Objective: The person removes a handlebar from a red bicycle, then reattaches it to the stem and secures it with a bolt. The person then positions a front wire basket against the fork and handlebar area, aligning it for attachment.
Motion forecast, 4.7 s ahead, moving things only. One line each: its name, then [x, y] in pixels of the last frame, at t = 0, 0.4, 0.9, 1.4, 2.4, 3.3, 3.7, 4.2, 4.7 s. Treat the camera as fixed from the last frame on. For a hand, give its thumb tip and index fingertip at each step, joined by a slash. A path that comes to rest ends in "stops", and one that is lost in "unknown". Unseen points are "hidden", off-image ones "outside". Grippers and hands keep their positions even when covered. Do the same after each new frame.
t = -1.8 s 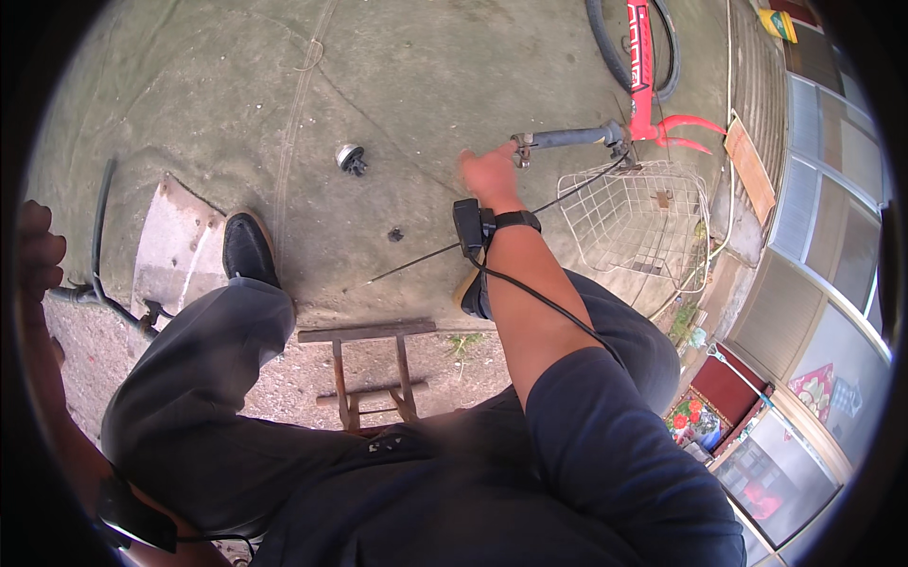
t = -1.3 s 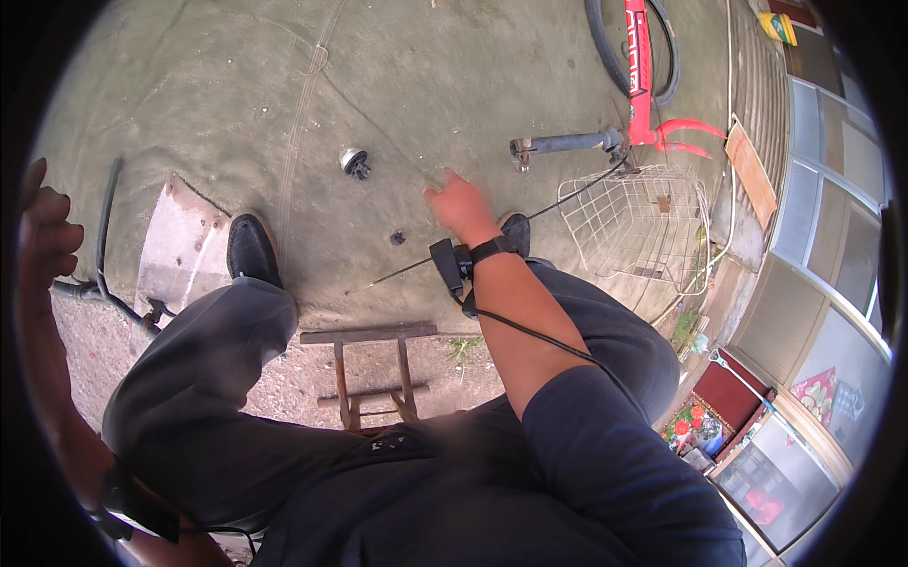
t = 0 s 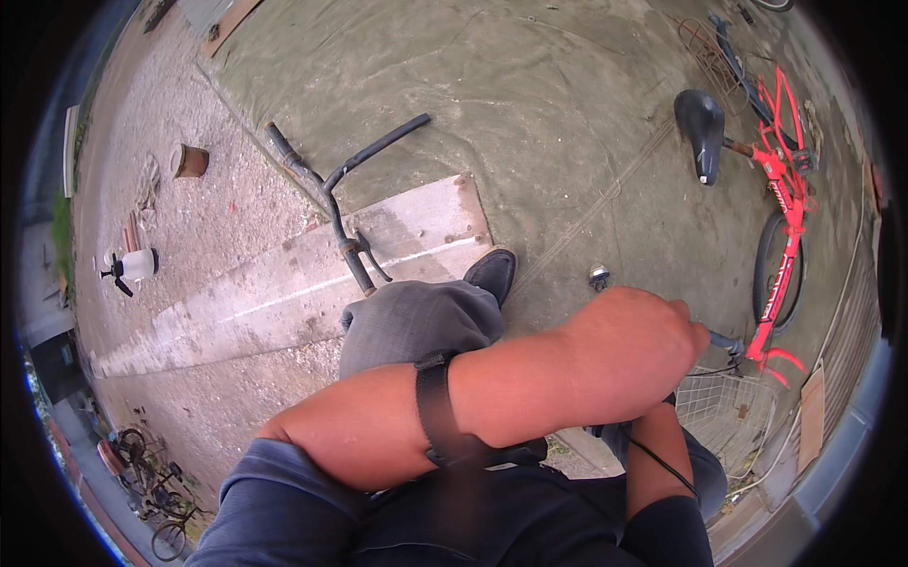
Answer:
red bicycle frame with grey stem: [789, 255] [789, 255] [789, 255] [789, 255] [789, 255] [782, 298] stops
left hand: [668, 375]/[666, 350] [658, 372]/[667, 350] [661, 383]/[666, 352] [642, 307]/[628, 282] [609, 319]/[624, 291] [612, 285]/[620, 256] [611, 284]/[617, 254] stops
right hand: [611, 324]/[618, 312] [609, 322]/[617, 309] [607, 322]/[616, 306] [589, 313]/[601, 287] [661, 351]/[670, 341] [663, 332]/[660, 331] [666, 333]/[660, 338] [679, 329]/[668, 329] [683, 320]/[669, 320]

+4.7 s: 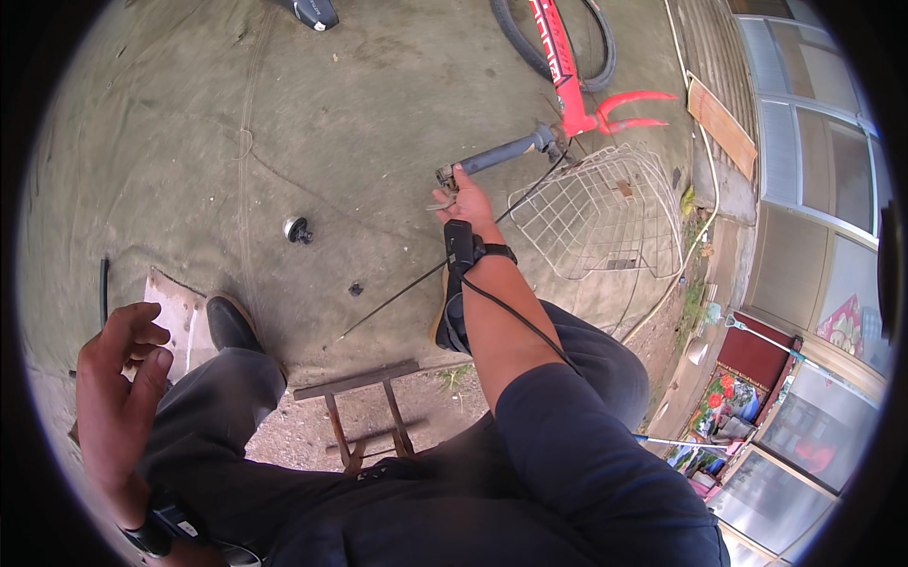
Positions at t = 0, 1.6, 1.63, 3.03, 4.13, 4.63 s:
red bicycle frame with grey stem: [556, 48] [588, 26] [588, 26] [618, 58] [574, 44] [571, 57]
white wire basket: [602, 213] [602, 213] [602, 213] [602, 213] [602, 213] [573, 239]
left hand: [159, 356]/[150, 312] [206, 327]/[198, 285] [210, 326]/[201, 285] [452, 206]/[446, 178] [437, 193]/[428, 174] [412, 210]/[403, 192]
right hand: [456, 162]/[444, 173] [515, 138]/[512, 145] [554, 127]/[545, 130] [744, 253]/[732, 226] [637, 200]/[653, 174] [600, 227]/[596, 195]

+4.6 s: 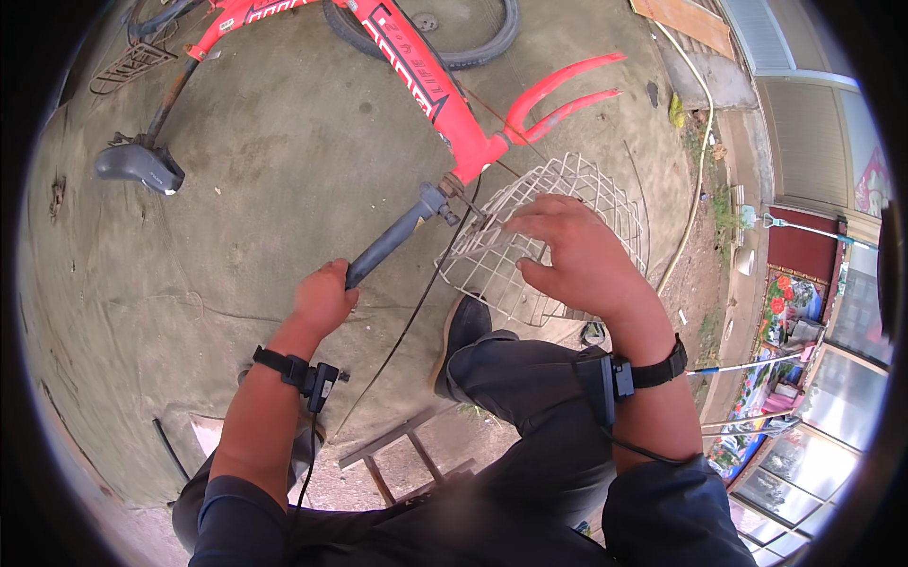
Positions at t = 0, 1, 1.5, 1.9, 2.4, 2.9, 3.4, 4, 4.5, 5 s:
red bicycle frame with grey stem: [407, 60] [432, 70] [432, 70] [432, 70] [432, 70] [432, 70] [432, 70] [432, 70] [423, 72] [423, 71]
white wire basket: [546, 234] [574, 224] [574, 216] [574, 217] [574, 213] [573, 213] [572, 214] [565, 217] [557, 227] [555, 252]
left hand: [356, 292]/[341, 278] [447, 215]/[447, 228] [446, 209]/[449, 229] [450, 208]/[456, 228] [444, 209]/[457, 216] [442, 213]/[450, 217] [438, 215]/[453, 213] [418, 233]/[409, 230] [362, 281]/[346, 271] [353, 279]/[334, 272]
right hand: [531, 262]/[512, 224] [517, 238]/[510, 210] [522, 243]/[515, 217] [525, 245]/[511, 216] [526, 245]/[512, 217] [526, 248]/[512, 218] [521, 247]/[515, 223] [526, 242]/[510, 215] [532, 248]/[514, 221] [563, 273]/[543, 238]

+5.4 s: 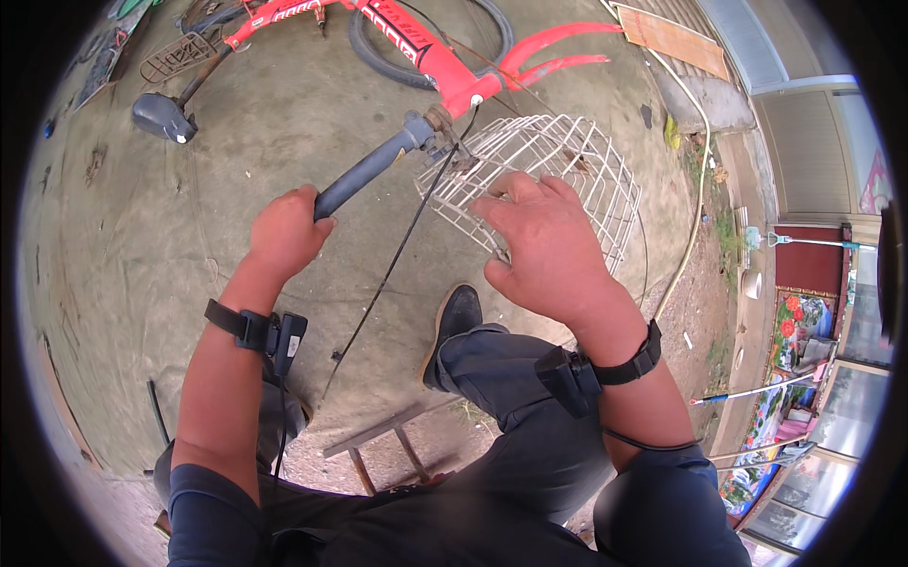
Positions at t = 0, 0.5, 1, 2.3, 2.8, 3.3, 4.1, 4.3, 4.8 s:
red bicycle frame with grey stem: [414, 45] [409, 59] [402, 58] [414, 73] stops
white wire basket: [536, 191] [527, 206] [509, 225] [507, 236] stops
left hand: [327, 225]/[308, 213] [332, 234]/[317, 222] [336, 242]/[322, 227] [424, 198]/[429, 199] [415, 200]/[422, 198] [414, 203]/[421, 196] [412, 206]/[416, 208] [414, 206]/[417, 214] [442, 186]/[409, 221]
right hand: [503, 250]/[483, 215] [471, 268]/[468, 232] [537, 171]/[569, 141] [522, 198]/[556, 180] stops

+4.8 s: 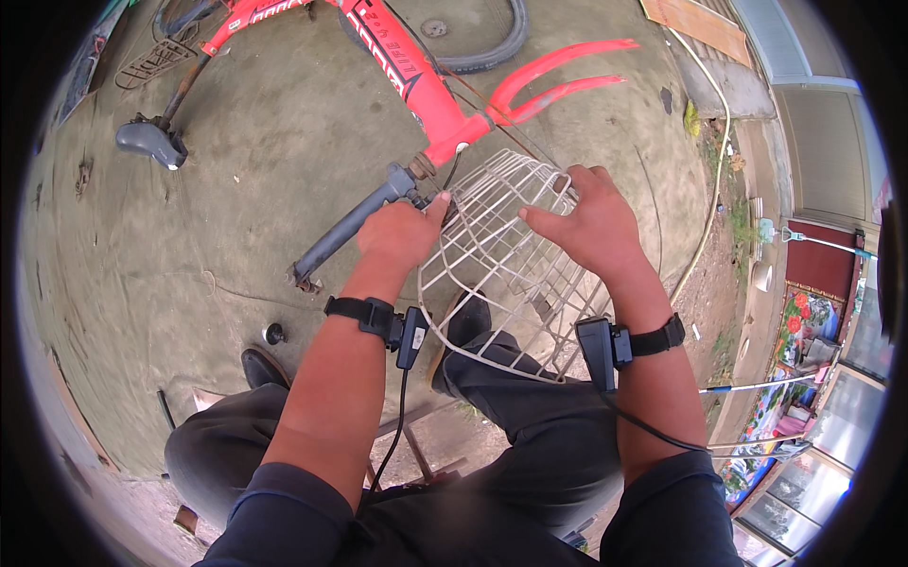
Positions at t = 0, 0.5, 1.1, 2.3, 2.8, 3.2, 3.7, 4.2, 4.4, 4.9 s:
left hand: [441, 192]/[406, 227] [436, 191]/[405, 222] [417, 198]/[417, 203] [414, 201]/[425, 211] [408, 205]/[430, 207] [407, 205]/[428, 205] [393, 208]/[409, 220] [411, 188]/[422, 197] [410, 196]/[422, 200] [411, 207]/[419, 200]

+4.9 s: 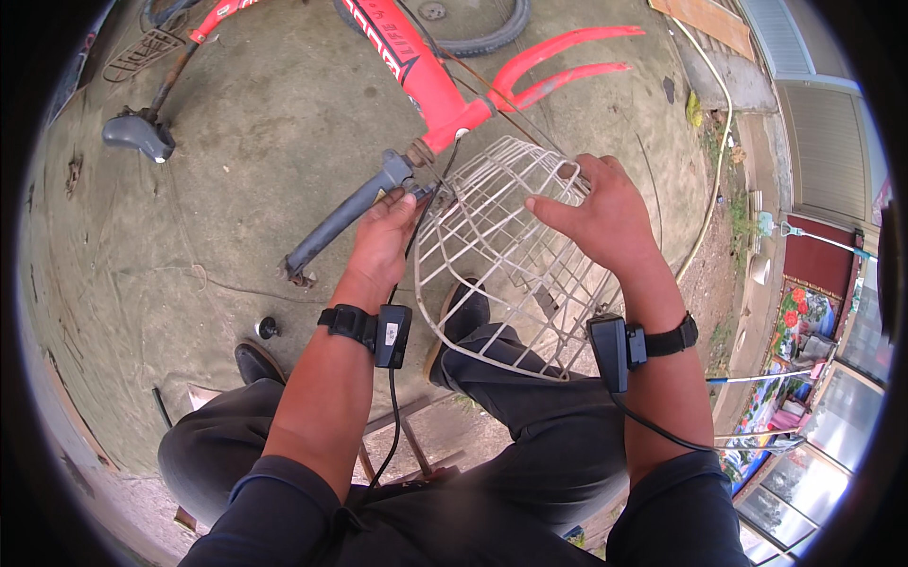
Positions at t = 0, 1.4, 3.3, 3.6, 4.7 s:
black brake cable: [418, 224] [412, 224] [324, 100] stops
left hand: [408, 195]/[416, 188] [405, 235]/[408, 221] [376, 143]/[376, 131] [374, 142]/[373, 131] [416, 181]/[417, 188]

